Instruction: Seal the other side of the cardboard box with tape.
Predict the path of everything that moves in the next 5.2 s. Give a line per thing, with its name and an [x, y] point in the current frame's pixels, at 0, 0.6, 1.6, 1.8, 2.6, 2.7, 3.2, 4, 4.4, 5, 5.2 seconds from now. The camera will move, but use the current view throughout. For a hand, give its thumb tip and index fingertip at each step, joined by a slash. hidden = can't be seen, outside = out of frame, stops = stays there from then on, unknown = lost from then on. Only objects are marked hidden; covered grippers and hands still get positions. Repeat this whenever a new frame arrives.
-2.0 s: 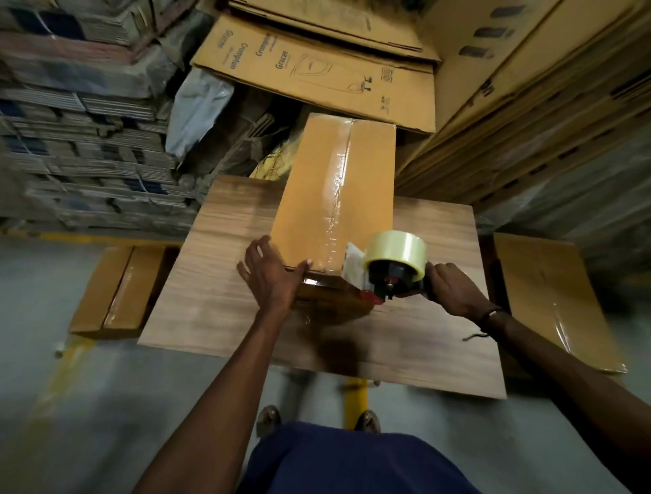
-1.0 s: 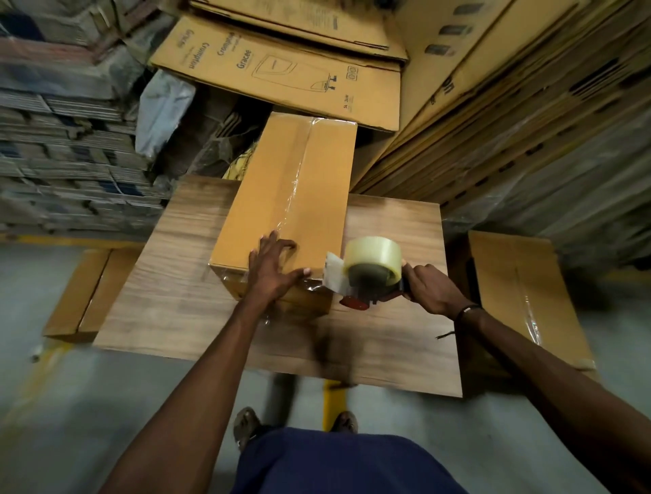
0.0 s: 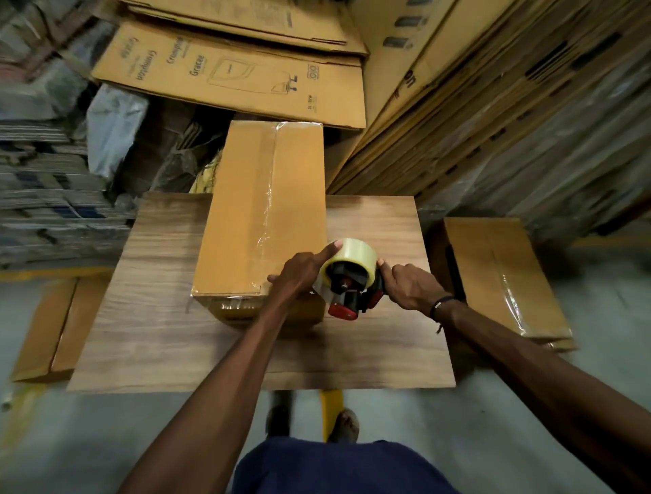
red and black tape dispenser with tape roll: [351, 278] [382, 267] [390, 282] [391, 285] [385, 285] stops
left hand: [339, 237]/[323, 272] [328, 256]/[327, 267] [321, 273]/[329, 264] [320, 274]/[326, 267] [311, 281]/[320, 272] [309, 282]/[320, 273] [298, 283]/[310, 272] [238, 308]/[256, 282] [258, 300]/[266, 276] [203, 302]/[220, 268] [205, 303]/[213, 267]
right hand: [383, 269]/[385, 262] [409, 275]/[417, 302] [393, 322]/[398, 322] [397, 329]/[405, 324] [331, 289]/[332, 300] [329, 290]/[330, 300] [339, 298]/[337, 302] [287, 297]/[281, 286] [280, 298]/[274, 269] [315, 295]/[298, 272] [317, 298]/[299, 270]

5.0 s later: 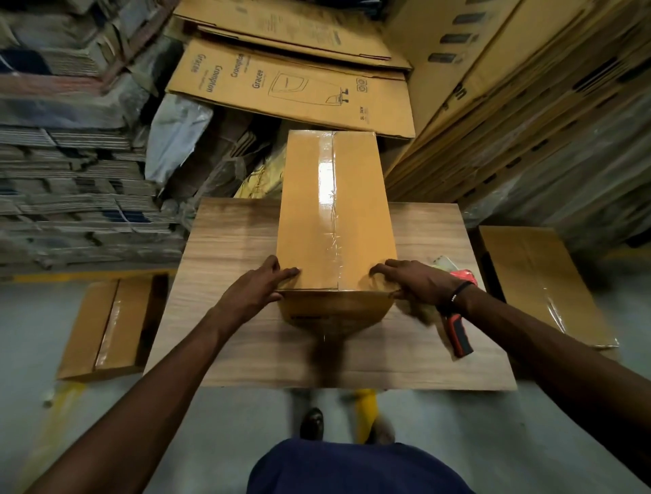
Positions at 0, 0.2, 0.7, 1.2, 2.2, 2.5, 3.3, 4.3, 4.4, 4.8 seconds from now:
left hand: [281, 299]/[296, 266] [281, 299]/[289, 265] [271, 299]/[288, 267] [277, 295]/[287, 261] [320, 284]/[275, 271] [296, 290]/[275, 277] [337, 240]/[274, 233] [326, 219]/[281, 210] [319, 216]/[282, 211] [312, 210]/[287, 211]
right hand: [390, 293]/[372, 271] [390, 296]/[372, 269] [397, 294]/[373, 268] [392, 291]/[376, 270] [354, 283]/[394, 259] [369, 286]/[400, 254] [342, 235]/[388, 243] [347, 213]/[382, 207] [347, 213]/[381, 205] [355, 217]/[376, 208]

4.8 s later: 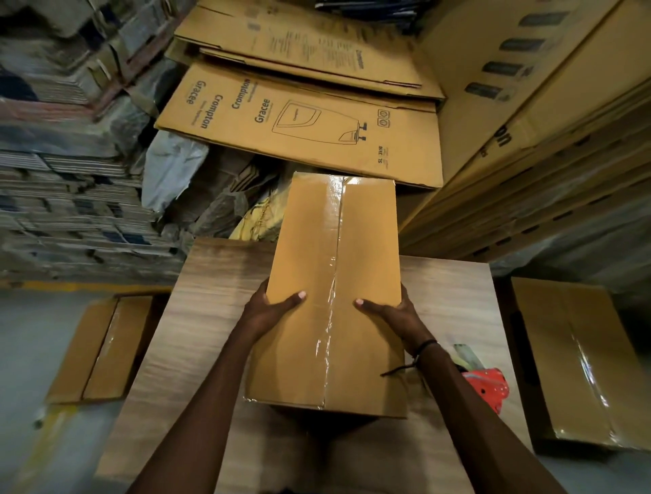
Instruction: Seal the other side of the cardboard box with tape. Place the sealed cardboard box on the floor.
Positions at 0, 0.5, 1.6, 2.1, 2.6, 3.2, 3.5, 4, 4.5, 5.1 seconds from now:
long taped cardboard box: [335, 285] [332, 307] outside hidden outside outside outside outside outside outside
left hand: [305, 292]/[279, 280] [293, 308]/[280, 296] outside outside outside outside outside outside outside/[637, 359] [650, 393]/[634, 371]
right hand: [359, 303]/[388, 281] [358, 326]/[385, 299] outside unknown

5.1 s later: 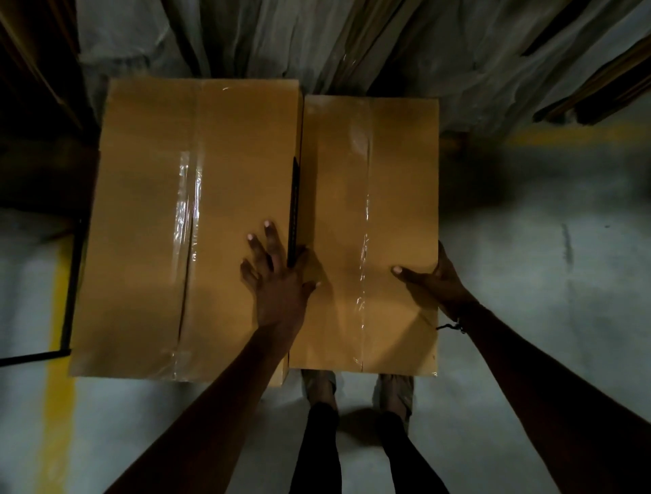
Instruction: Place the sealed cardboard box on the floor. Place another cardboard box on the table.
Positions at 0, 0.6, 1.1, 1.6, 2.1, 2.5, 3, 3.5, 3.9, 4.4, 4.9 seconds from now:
long taped cardboard box: [367, 233] [360, 250] stops
left hand: [315, 284]/[302, 247] [254, 293]/[225, 252] unknown
right hand: [392, 271]/[421, 237] [412, 279]/[462, 177] unknown

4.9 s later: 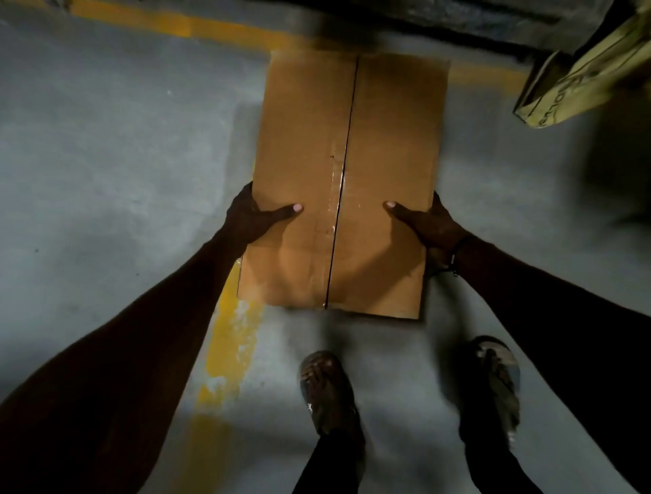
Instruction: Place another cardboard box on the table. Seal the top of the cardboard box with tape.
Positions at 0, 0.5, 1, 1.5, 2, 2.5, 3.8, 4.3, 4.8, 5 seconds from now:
shorter orange-brown cardboard box: [344, 183] [387, 129] hidden hidden hidden hidden hidden hidden hidden hidden
left hand: [302, 205]/[262, 181] [290, 157]/[208, 117] unknown
right hand: [384, 199]/[414, 184] [533, 137]/[545, 102] unknown

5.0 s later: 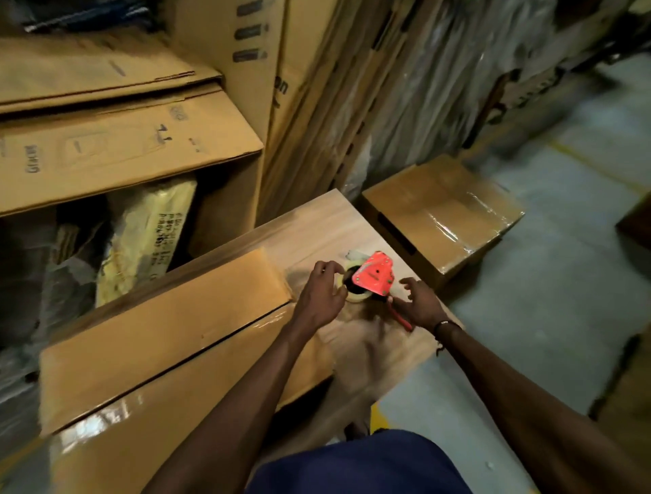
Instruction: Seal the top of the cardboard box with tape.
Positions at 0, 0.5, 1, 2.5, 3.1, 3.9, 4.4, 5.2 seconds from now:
red and black tape dispenser with tape roll: [369, 277] [370, 276] [366, 251] [4, 400] [99, 370] [121, 368] [102, 379] [113, 377]
left hand: [343, 289]/[343, 274] [346, 288]/[346, 274] [330, 269]/[331, 260] [1, 466]/[6, 459] outside [41, 442]/[48, 448] [67, 450]/[51, 448] [83, 421]/[85, 431]
right hand: [389, 303]/[401, 290] [373, 300]/[386, 300] [385, 252]/[397, 268] [34, 367]/[94, 392] [120, 339]/[172, 364] [145, 345]/[175, 344] [114, 357]/[170, 353] [141, 345]/[174, 354]

